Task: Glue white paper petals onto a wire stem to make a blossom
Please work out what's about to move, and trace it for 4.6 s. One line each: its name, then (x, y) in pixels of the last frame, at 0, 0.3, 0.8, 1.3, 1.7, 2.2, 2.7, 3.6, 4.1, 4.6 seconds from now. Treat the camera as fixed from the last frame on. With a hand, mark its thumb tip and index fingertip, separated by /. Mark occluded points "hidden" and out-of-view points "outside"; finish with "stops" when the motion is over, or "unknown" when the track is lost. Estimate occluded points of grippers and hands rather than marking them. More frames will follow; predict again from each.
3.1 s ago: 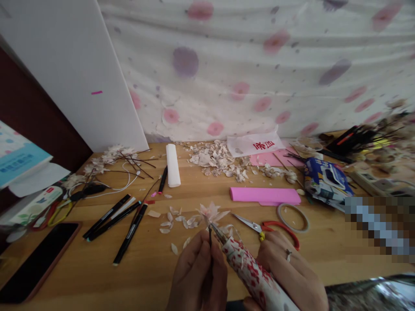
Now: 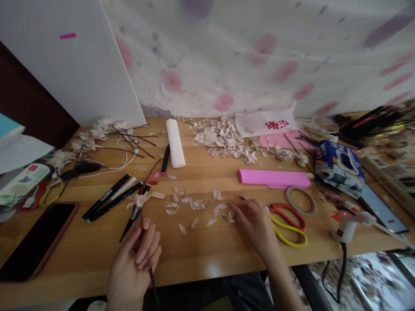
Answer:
thin dark stem with pale blossom: (145, 244) (138, 241) (124, 238) (112, 236) (109, 236) (130, 217) (251, 165) hidden hidden hidden
small white paper petal: hidden hidden hidden hidden hidden hidden hidden hidden (231, 209) (237, 154)
left hand: (147, 223)/(143, 229) (140, 220)/(139, 225) (124, 219)/(127, 225) (114, 217)/(117, 226) (113, 217)/(116, 224) (136, 183)/(143, 195) (260, 127)/(258, 160) unknown
right hand: (234, 204)/(234, 209) (207, 198)/(202, 198) (196, 198)/(192, 197) (181, 188)/(176, 189) (180, 178)/(188, 183) (233, 157)/(236, 156) (324, 125)/(354, 117) (232, 185)/(226, 187) (238, 211)/(232, 214) (242, 156)/(239, 157)

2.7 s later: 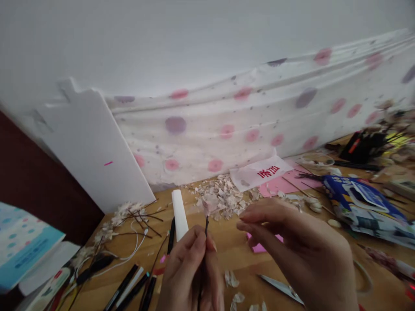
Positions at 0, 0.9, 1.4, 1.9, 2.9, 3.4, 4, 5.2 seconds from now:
thin dark stem with pale blossom: (203, 263) hidden hidden hidden (189, 234) (193, 240) (195, 241) (196, 240)
small white paper petal: hidden hidden (249, 299) (217, 233) (212, 201) stops
right hand: (241, 221)/(242, 225) (236, 261)/(230, 265) (258, 302)/(252, 310) (219, 236)/(219, 236) (220, 201)/(214, 204) (219, 200)/(213, 202) (216, 201)/(212, 200) (218, 202)/(215, 202)

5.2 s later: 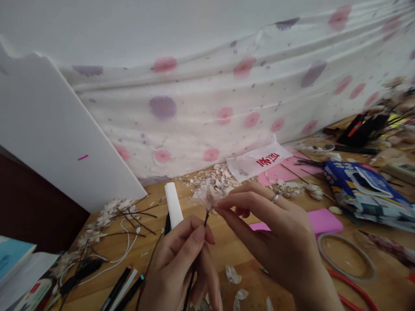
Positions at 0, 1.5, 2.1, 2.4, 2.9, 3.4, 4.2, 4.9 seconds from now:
thin dark stem with pale blossom: (196, 261) (196, 262) (188, 271) (184, 275) (186, 275) (182, 278) (187, 276) (192, 273)
small white paper petal: (213, 206) (208, 209) (206, 210) (205, 210) (206, 210) (207, 210) (215, 207) (218, 205)
left hand: (204, 224)/(215, 247) (196, 223)/(208, 249) (194, 230)/(210, 249) (192, 230)/(209, 251) (194, 228)/(207, 253) (192, 233)/(203, 258) (194, 233)/(208, 260) (202, 231)/(214, 258)
right hand: (223, 206)/(219, 209) (231, 236)/(210, 213) (243, 248)/(204, 219) (247, 247)/(203, 219) (245, 247)/(202, 215) (251, 255)/(204, 219) (222, 206)/(230, 208) (222, 203)/(222, 208)

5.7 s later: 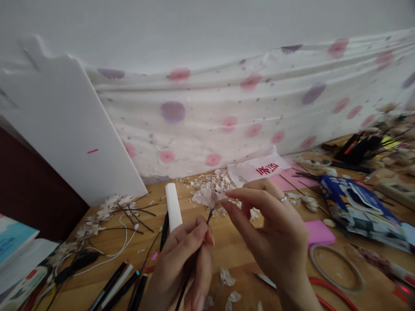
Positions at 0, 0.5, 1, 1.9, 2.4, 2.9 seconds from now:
thin dark stem with pale blossom: (195, 257) (194, 260) (196, 258) (197, 252) (199, 246) (198, 227)
small white paper petal: (221, 200) (218, 198) (219, 200) (219, 197) (209, 197) hidden
left hand: (204, 224)/(215, 247) (205, 223)/(216, 245) (205, 223)/(216, 246) (204, 222)/(216, 242) (200, 215)/(208, 227) (187, 228)/(199, 227)
right hand: (227, 200)/(224, 199) (228, 197)/(219, 197) (228, 199)/(221, 200) (239, 197)/(237, 189) unknown

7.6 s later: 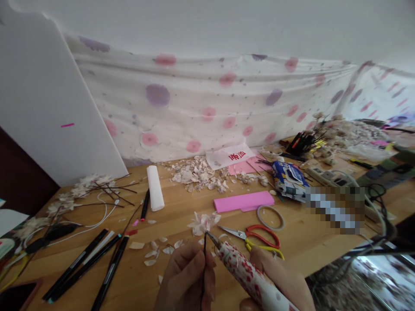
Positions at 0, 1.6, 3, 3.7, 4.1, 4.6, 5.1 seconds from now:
thin dark stem with pale blossom: (205, 263) (136, 291) (125, 293) (135, 292) (163, 293) (194, 300) outside
white floral hot glue gun: (250, 276) (309, 228) stops
small white paper petal: hidden hidden (195, 229) (214, 231) (209, 234) (217, 258) (215, 256)
left hand: (202, 251)/(212, 266) (142, 256)/(143, 260) (130, 258)/(136, 263) (140, 256)/(141, 260) (171, 254)/(173, 260) (206, 269)/(205, 280) (200, 272)/(206, 292)
right hand: (229, 296)/(251, 285) (292, 238)/(310, 254) (196, 227)/(197, 229) (216, 227)/(221, 224) (210, 237)/(213, 233) (225, 257)/(221, 262) (220, 256)/(225, 254)

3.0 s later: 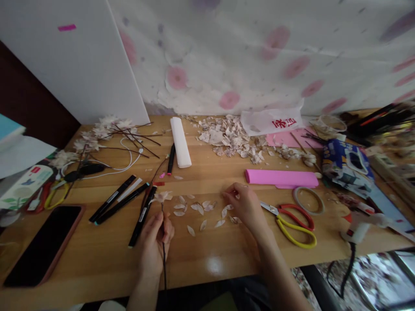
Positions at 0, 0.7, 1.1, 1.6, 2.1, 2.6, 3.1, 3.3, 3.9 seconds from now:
thin dark stem with pale blossom: (163, 240) (175, 244) (222, 273) (272, 302) outside outside outside (253, 310) (250, 294)
small white paper petal: (224, 195) (256, 206) (278, 221) (310, 264) (300, 257) (290, 247) (284, 246) (283, 242) (287, 235)
left hand: (166, 213)/(169, 215) (179, 216)/(176, 216) (234, 237)/(223, 235) (294, 275)/(272, 271) (274, 268)/(276, 286) (266, 262)/(270, 278) (261, 261)/(270, 283) (262, 258)/(274, 279) (257, 247)/(270, 268)
right hand: (226, 193)/(227, 196) (263, 205)/(262, 200) (280, 226)/(282, 221) (312, 260)/(326, 277) (299, 254)/(325, 264) (291, 244)/(307, 248) (287, 241)/(304, 238) (286, 239)/(303, 236) (285, 234)/(309, 234)

